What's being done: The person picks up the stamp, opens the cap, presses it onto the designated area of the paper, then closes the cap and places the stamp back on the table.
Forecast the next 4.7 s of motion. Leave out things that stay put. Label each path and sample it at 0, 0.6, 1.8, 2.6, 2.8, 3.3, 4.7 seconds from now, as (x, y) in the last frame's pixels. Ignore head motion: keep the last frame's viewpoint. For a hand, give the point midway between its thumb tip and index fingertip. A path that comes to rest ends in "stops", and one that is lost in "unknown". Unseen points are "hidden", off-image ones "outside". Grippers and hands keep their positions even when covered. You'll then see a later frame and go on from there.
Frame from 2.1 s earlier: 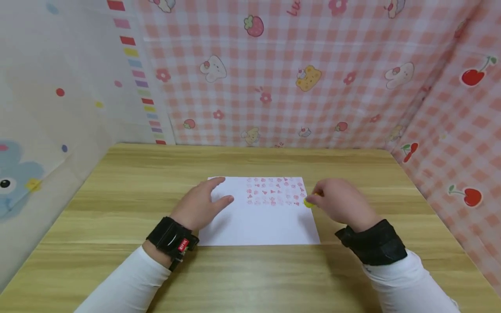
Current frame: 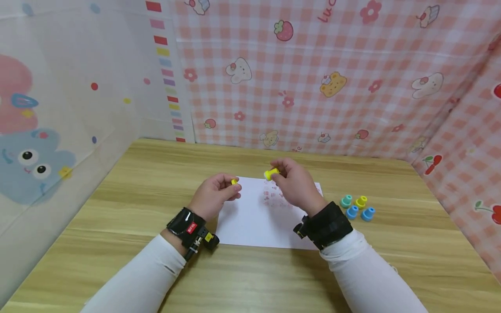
yellow stamp: (271, 174) (259, 175) (259, 178) (257, 179) (257, 180) (257, 179) (253, 194)
yellow stamp cap: (234, 182) (233, 182) (233, 182) (234, 184) (234, 184) (235, 184) (247, 194)
left hand: (240, 183) (237, 182) (237, 183) (238, 185) (238, 185) (240, 186) (250, 194)
right hand: (268, 171) (255, 173) (256, 176) (255, 177) (255, 178) (254, 178) (253, 195)

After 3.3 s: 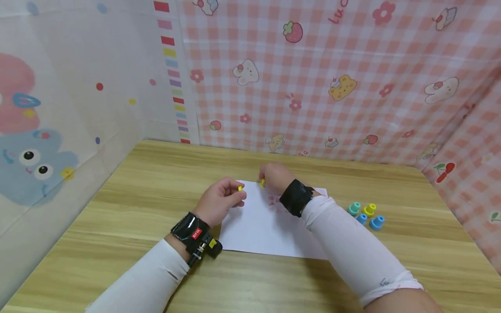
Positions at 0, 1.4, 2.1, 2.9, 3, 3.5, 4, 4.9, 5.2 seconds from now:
yellow stamp: (262, 183) (260, 199) (261, 200) (304, 173) (315, 172) (319, 178) (324, 179) stops
yellow stamp cap: (240, 188) (252, 198) (253, 198) hidden hidden hidden hidden hidden hidden
left hand: (245, 190) (255, 198) (258, 201) (254, 191) (254, 191) unknown
right hand: (259, 181) (258, 199) (258, 200) (300, 172) (309, 170) (317, 172) (326, 171) (364, 207) (364, 206)

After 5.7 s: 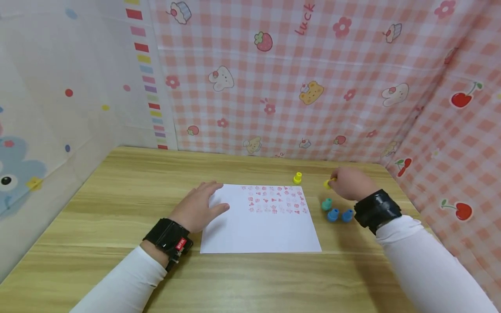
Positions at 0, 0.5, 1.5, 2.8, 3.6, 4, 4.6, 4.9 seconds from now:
yellow stamp: (329, 183) (292, 181) (249, 197) (241, 204) (242, 204) (247, 197) (249, 182) (245, 182)
yellow stamp cap: hidden hidden (243, 198) (234, 204) (234, 203) (229, 198) (224, 195) (223, 194)
right hand: (325, 182) (293, 183) (248, 196) (238, 204) (239, 203) (245, 196) (248, 179) (244, 180)

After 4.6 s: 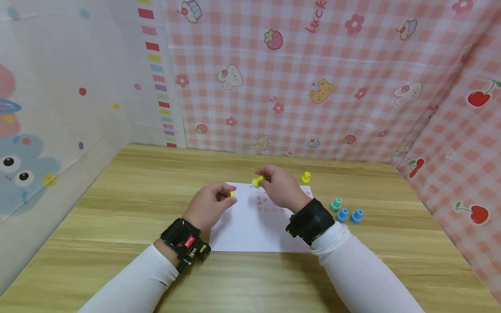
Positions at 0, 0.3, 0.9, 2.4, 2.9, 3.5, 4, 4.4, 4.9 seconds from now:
yellow stamp: (258, 181) (255, 182) (252, 186) (250, 189) (251, 187) (252, 187) (247, 197) stops
right hand: (256, 178) (252, 179) (249, 184) (247, 186) (248, 184) (252, 186) (248, 197) stops

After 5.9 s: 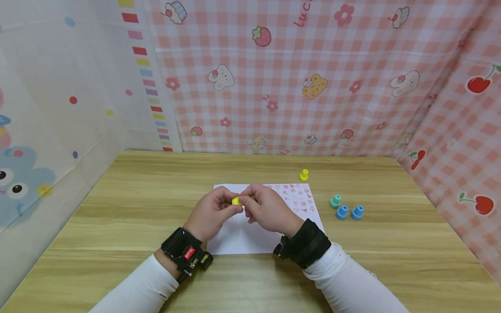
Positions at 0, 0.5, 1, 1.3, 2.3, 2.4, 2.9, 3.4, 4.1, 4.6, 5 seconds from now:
yellow stamp: (237, 201) (238, 201) (239, 202) (256, 189) (319, 175) (317, 175) (316, 174) stops
yellow stamp cap: (234, 202) (234, 201) (234, 203) (251, 191) hidden hidden hidden hidden hidden hidden hidden
left hand: (240, 201) (241, 200) (242, 199) (239, 194) (232, 191) stops
right hand: (239, 198) (240, 197) (240, 199) (255, 189) (315, 171) (315, 173) (313, 170) (310, 171) (307, 171) (310, 170) (315, 178)

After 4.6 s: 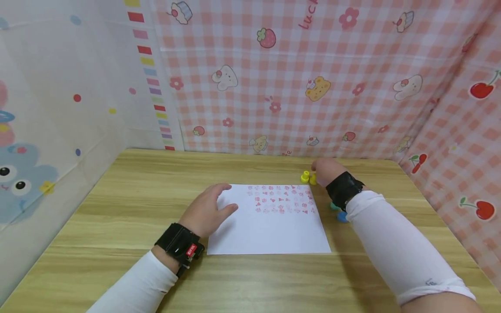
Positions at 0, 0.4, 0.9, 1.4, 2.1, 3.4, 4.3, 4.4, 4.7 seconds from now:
mint green stamp: (333, 206) (333, 206) (333, 206) (333, 206) (335, 205) (290, 202) (253, 211) stops
left hand: (235, 194) (235, 195) (236, 195) (236, 196) (236, 198) (238, 197) (244, 204) stops
right hand: (312, 172) (317, 179) (319, 191) (320, 194) (326, 196) (285, 198) (252, 207) stops

